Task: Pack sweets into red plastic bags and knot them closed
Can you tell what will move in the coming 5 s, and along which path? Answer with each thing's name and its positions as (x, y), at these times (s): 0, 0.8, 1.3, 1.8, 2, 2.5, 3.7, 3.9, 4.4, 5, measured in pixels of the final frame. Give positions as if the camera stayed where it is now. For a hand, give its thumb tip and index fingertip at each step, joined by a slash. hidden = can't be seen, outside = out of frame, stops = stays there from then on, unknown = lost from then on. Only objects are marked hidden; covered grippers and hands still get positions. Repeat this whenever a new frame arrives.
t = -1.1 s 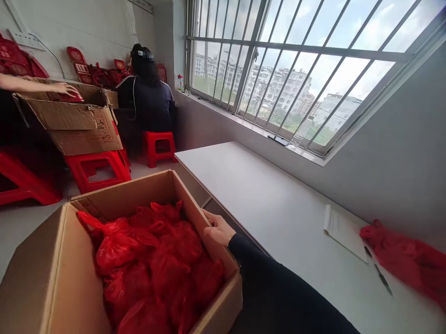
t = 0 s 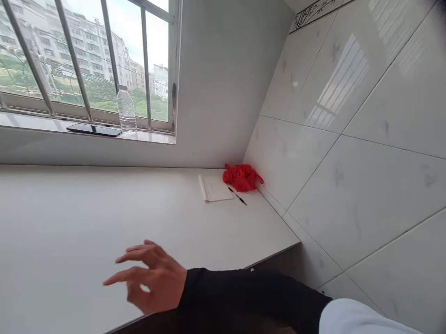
red plastic bag of sweets: (241, 180) (244, 180) (219, 221) (207, 214) (207, 213) (210, 213) (215, 218) (209, 212) stops
right hand: (132, 284)/(113, 279) (255, 175)/(254, 175) (239, 228)/(234, 218) (223, 197)/(216, 197) (226, 196)/(219, 195) (228, 194)/(223, 198) (226, 198)/(223, 199) (228, 195)/(221, 195) (229, 196)/(221, 194) (227, 199)/(222, 196)

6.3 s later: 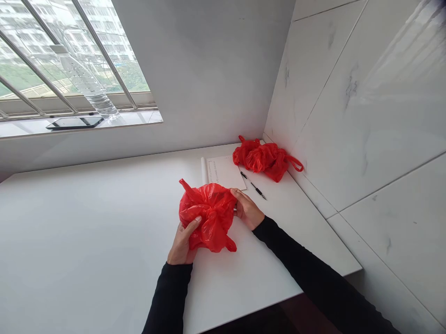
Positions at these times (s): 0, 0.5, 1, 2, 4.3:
left hand: (202, 216)/(202, 212) (208, 216)/(208, 212) (197, 221)/(195, 209) (193, 216)/(174, 205) unknown
right hand: (231, 190)/(227, 196) (227, 197)/(224, 192) (220, 211)/(219, 191) (222, 217)/(211, 206) unknown

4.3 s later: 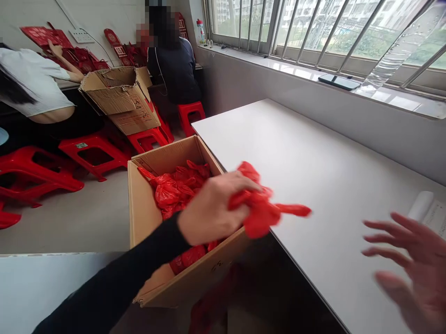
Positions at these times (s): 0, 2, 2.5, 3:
red plastic bag of sweets: (255, 203) (351, 245) stops
left hand: (251, 205)/(267, 197) (186, 207)/(182, 205) unknown

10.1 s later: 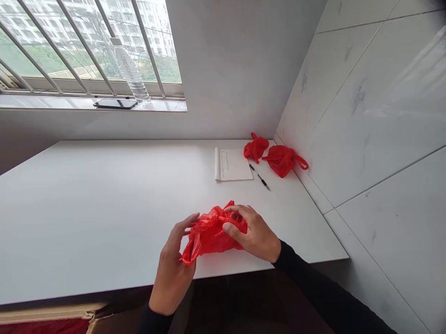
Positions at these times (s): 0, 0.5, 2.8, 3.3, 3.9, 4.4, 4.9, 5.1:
red plastic bag of sweets: (215, 232) (220, 239) hidden (218, 245) (219, 256) (208, 279) (204, 273) (210, 263)
left hand: (199, 243)/(200, 218) (208, 243)/(205, 224) unknown
right hand: (226, 227)/(224, 218) (237, 227)/(234, 214) (264, 241)/(265, 201) (263, 188)/(261, 191) (231, 204)/(229, 207) (204, 236)/(190, 218) (209, 252)/(198, 242) (202, 252)/(191, 209)

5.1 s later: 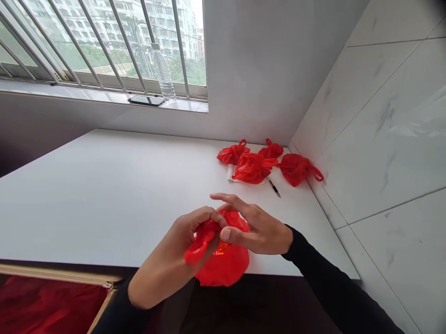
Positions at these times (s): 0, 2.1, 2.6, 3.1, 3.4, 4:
red plastic bag of sweets: (295, 169) (295, 169) (297, 161) (284, 190) (227, 218) (216, 229)
right hand: (220, 239)/(212, 199) (251, 204)/(250, 206) (302, 161)/(309, 160) (294, 185)/(291, 182) (233, 262)/(222, 249) (255, 224)/(247, 213)

